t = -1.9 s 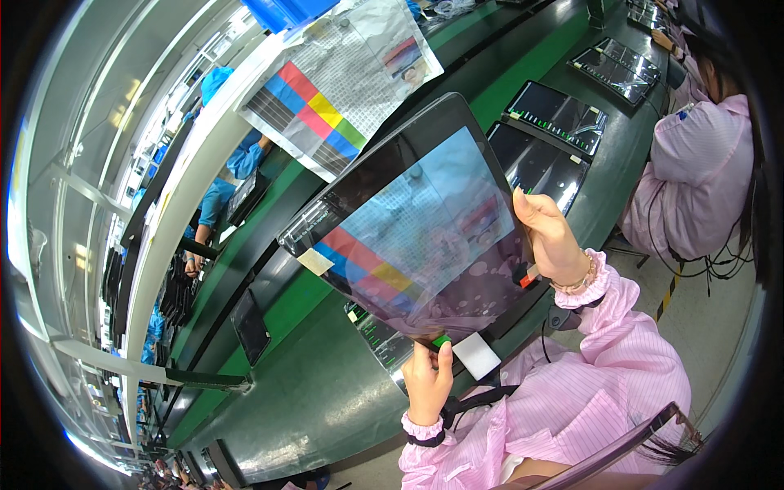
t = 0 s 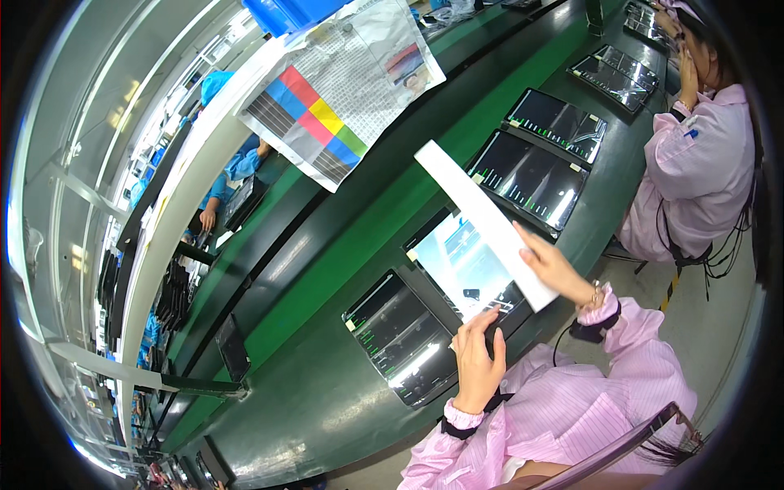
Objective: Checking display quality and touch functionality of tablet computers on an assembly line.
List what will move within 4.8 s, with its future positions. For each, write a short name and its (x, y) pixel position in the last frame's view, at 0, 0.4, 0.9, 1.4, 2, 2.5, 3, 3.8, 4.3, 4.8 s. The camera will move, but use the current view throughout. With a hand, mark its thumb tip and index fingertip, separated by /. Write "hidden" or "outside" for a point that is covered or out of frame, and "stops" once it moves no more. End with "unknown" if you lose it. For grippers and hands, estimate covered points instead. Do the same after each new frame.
black tablet: (463, 263) (463, 263) (463, 263) (463, 263) (463, 263) (463, 263) (411, 288) (299, 258) (292, 265) (292, 265)
black tablet: (401, 339) (401, 339) (401, 339) (401, 339) (401, 339) (401, 339) (355, 338) (265, 302) (255, 310) (255, 310)
white foam strip: (486, 223) (496, 221) (495, 222) (503, 229) (506, 232) (507, 234) (452, 257) (421, 308) stops
black tray: (431, 298) (431, 298) (431, 298) (431, 298) (431, 298) (431, 298) (381, 321) (283, 287) (276, 292) (276, 292)
left hand: (500, 337)/(495, 319) (488, 350)/(482, 335) (474, 351)/(471, 340) (474, 356)/(474, 336) (458, 357)/(461, 324) (465, 353)/(467, 329) (448, 372)/(447, 365) (311, 316)/(299, 318) (348, 345)/(325, 336) (402, 366)/(371, 356)
right hand: (521, 261)/(517, 229) (532, 246)/(523, 220) (532, 247)/(524, 221) (539, 251)/(529, 228) (541, 255)/(533, 232) (541, 256)/(534, 234) (480, 275)/(473, 260) (451, 344)/(446, 321) (575, 130)/(580, 130) (571, 113)/(582, 123)

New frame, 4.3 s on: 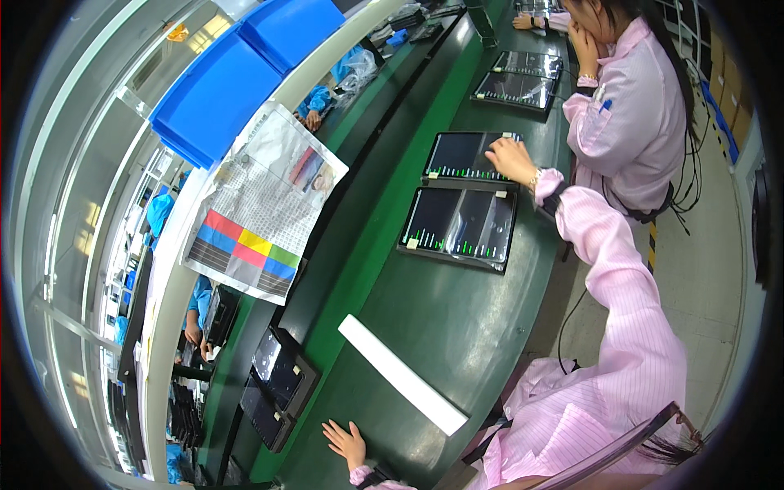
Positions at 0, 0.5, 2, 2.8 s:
white foam strip: (402, 376) (402, 376) (373, 444) (334, 443)
black tablet: (459, 224) (462, 234) (383, 414) (362, 421)
black tablet: (472, 157) (471, 168) (443, 336) (440, 338)
black tray: (467, 185) (467, 196) (401, 383) (376, 396)
left hand: (353, 429)/(330, 426) (409, 431)/(377, 432) (392, 457)/(374, 440) outside
right hand: (486, 161)/(491, 158) (482, 142)/(497, 145) (471, 310)/(485, 301) (475, 317)/(475, 295)

